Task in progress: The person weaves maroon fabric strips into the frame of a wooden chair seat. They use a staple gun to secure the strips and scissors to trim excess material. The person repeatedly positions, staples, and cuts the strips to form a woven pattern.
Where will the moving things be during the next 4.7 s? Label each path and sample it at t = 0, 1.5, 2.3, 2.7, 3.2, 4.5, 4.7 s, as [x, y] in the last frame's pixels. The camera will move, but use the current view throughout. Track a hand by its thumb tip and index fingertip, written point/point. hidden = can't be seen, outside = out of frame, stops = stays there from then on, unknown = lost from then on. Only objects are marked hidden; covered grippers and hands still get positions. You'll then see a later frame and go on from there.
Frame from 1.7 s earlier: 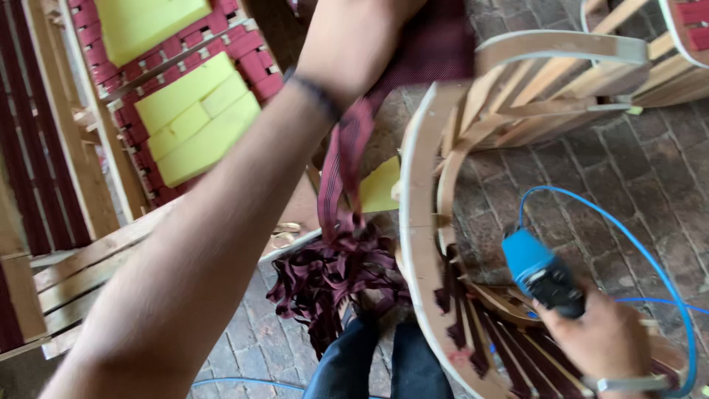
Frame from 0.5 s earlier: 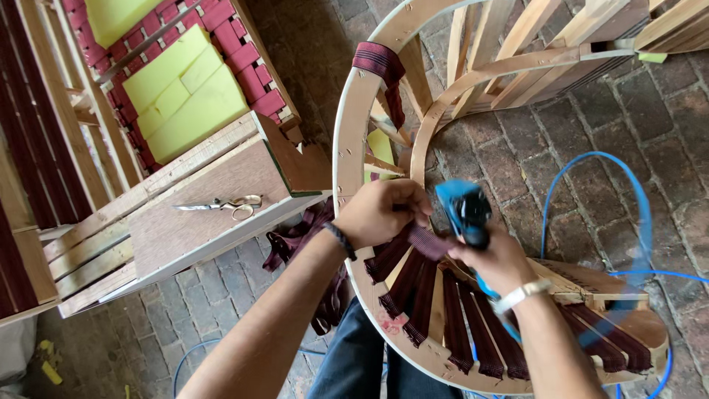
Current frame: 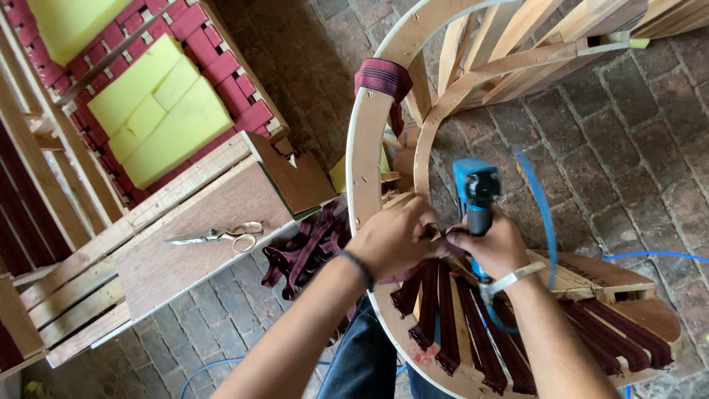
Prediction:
blue pneumatic staple gun: [476, 199] [423, 182] [422, 185] [423, 183] [451, 213] [443, 216] [450, 222]
long maroon fabric strip: [440, 242] [390, 237] [358, 278] [359, 274] [358, 275] [344, 289] [339, 288]
left hand: [435, 250]/[429, 220] [355, 224]/[351, 214] [417, 233]/[400, 217] [418, 236]/[399, 220] [411, 229]/[406, 228] [409, 225]/[400, 223] [405, 223]/[401, 222]
right hand: [451, 236]/[465, 222] [414, 213]/[433, 193] [415, 213]/[429, 190] [417, 212]/[432, 193] [473, 223]/[456, 203] [460, 226]/[440, 208] [476, 231]/[448, 212]

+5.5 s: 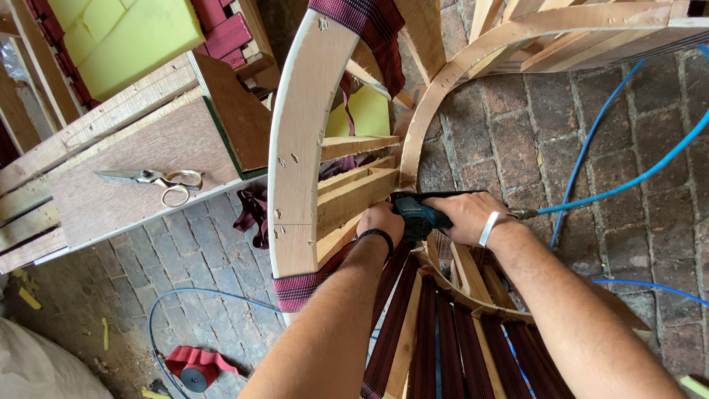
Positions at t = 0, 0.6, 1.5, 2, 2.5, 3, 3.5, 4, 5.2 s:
blue pneumatic staple gun: [423, 215] [437, 232] [438, 235] [438, 237] [426, 233] [412, 229] [412, 220] [409, 222] [342, 351]
long maroon fabric strip: [310, 283] [316, 278] [313, 281] [290, 292] [278, 302] [282, 296] [295, 273] [307, 265] [341, 284]
left hand: [393, 217]/[392, 208] [394, 219]/[390, 217] [398, 214]/[394, 210] [399, 217]/[400, 214] [389, 208]/[393, 211] [379, 214]/[374, 216] [378, 229]/[371, 221] [382, 233]/[376, 230] [307, 308]/[289, 327]
right hand: [452, 229]/[426, 205] [461, 245]/[439, 219] [461, 251]/[439, 223] [461, 253]/[438, 224] [452, 248]/[426, 217] [443, 245]/[431, 224] [440, 239]/[427, 216] [437, 242]/[429, 221] [331, 379]/[360, 353]

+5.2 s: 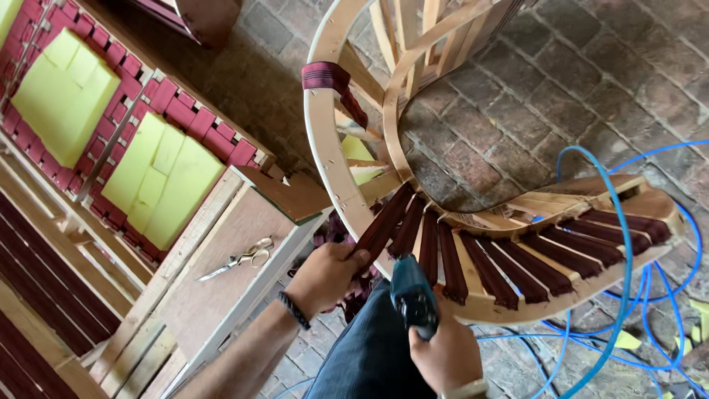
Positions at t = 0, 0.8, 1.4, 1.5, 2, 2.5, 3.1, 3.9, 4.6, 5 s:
blue pneumatic staple gun: [412, 297] [412, 289] [362, 298] [373, 297] [366, 292] [372, 297] [370, 290] [363, 278] [376, 284] [403, 324]
long maroon fabric strip: [380, 227] [360, 237] [349, 238] [349, 239] [331, 244] [363, 240] [360, 238] [352, 234] stops
left hand: [367, 247]/[363, 273] [344, 256]/[340, 256] [341, 260]/[342, 256] [340, 264]/[339, 260] [335, 265]/[319, 268] [356, 252]/[359, 252] [363, 254]/[367, 252] [363, 251]/[366, 250] [364, 246]/[370, 241] [356, 236]/[351, 233]
right hand: [416, 320]/[425, 293] [397, 309]/[416, 301] [341, 298]/[347, 306] [343, 297]/[348, 307] [344, 296]/[347, 305] [347, 301]/[363, 287] [349, 294]/[359, 285] [342, 278]/[353, 272] [356, 290]/[366, 284] [373, 326]/[380, 340]

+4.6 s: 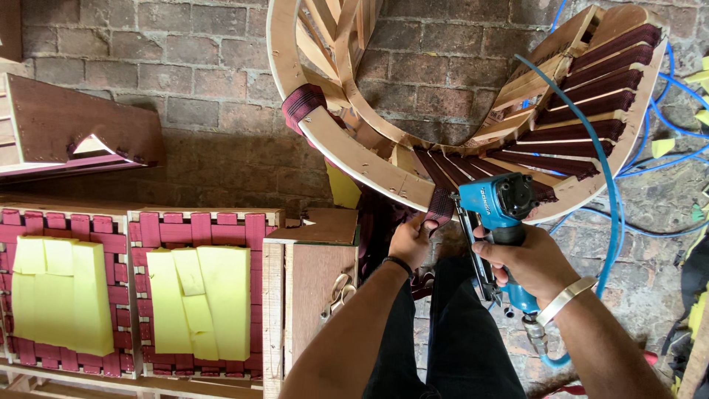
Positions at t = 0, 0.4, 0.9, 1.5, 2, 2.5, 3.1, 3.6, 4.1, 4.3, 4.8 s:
blue pneumatic staple gun: [496, 224] [544, 238] outside outside outside outside outside outside hidden hidden hidden
long maroon fabric strip: [440, 204] [429, 196] [422, 188] [417, 231] stops
left hand: [434, 221]/[433, 214] [420, 219]/[411, 222] [400, 212]/[402, 210] [446, 212]/[441, 207] [512, 177]/[505, 174] [547, 214]/[541, 212] [670, 228]/[655, 221] [646, 272]/[630, 266] [531, 394]/[533, 377] [492, 364]/[489, 355] [352, 320]/[356, 335]
right hand: [477, 249]/[476, 240] [514, 267]/[527, 275] [687, 167]/[708, 163] outside outside outside outside outside outside [696, 247]/[642, 256] [500, 313]/[478, 292]

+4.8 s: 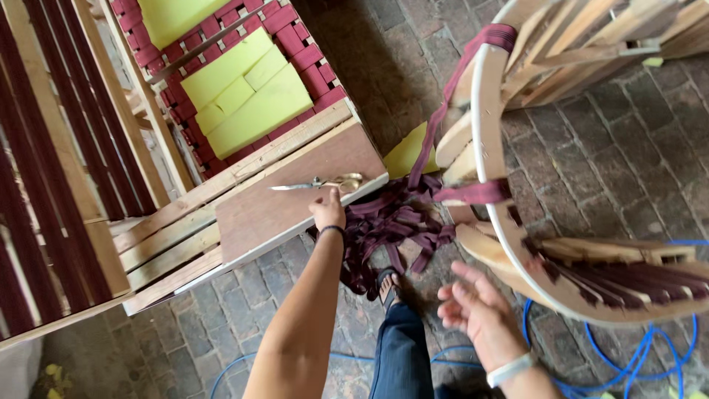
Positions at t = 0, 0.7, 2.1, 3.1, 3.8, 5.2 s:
brass-handled scissors: [322, 184] [419, 239] [487, 274] [484, 265] [434, 242] [336, 155]
curved wooden chair frame: [510, 177] [510, 177] [510, 177] [510, 177] [510, 177] [493, 189]
long maroon fabric strip: [476, 193] [476, 193] [441, 190] [432, 207] [387, 215] [375, 215]
left hand: [335, 188]/[318, 199] [421, 267]/[419, 236] [441, 187]/[420, 194] [438, 202]/[419, 206] [379, 202]/[380, 218] [471, 158]/[438, 154]
right hand: [462, 288]/[455, 270] [457, 293]/[439, 290] [509, 306]/[495, 334] [487, 302]/[495, 328] [435, 291]/[445, 304] [471, 278]/[499, 240]

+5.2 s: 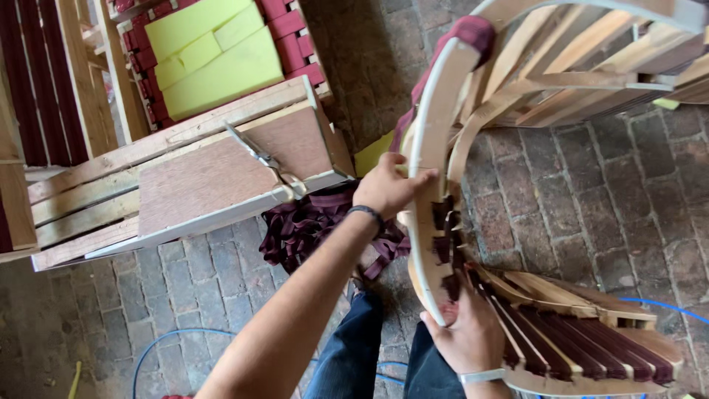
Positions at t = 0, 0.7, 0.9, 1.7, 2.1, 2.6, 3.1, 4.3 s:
curved wooden chair frame: [465, 205] [486, 215] [496, 222] [497, 223] [500, 218] [516, 225] [519, 238] [506, 186]
long maroon fabric strip: [327, 227] [327, 227] [327, 227] [405, 153] [384, 182] [394, 186] [387, 186] [401, 241]
left hand: [433, 175]/[400, 163] [445, 218]/[429, 207] [458, 238]/[438, 222] [459, 202]/[445, 201] [456, 210]/[426, 223] [474, 221]/[458, 231] [464, 221]/[449, 230] [576, 370]/[540, 374]
right hand: [422, 313]/[459, 271] [477, 356]/[497, 309] [495, 366]/[519, 317] [506, 353]/[523, 304] [541, 356]/[529, 305] [568, 342]/[567, 288] [561, 338]/[556, 290] [540, 387]/[517, 368]

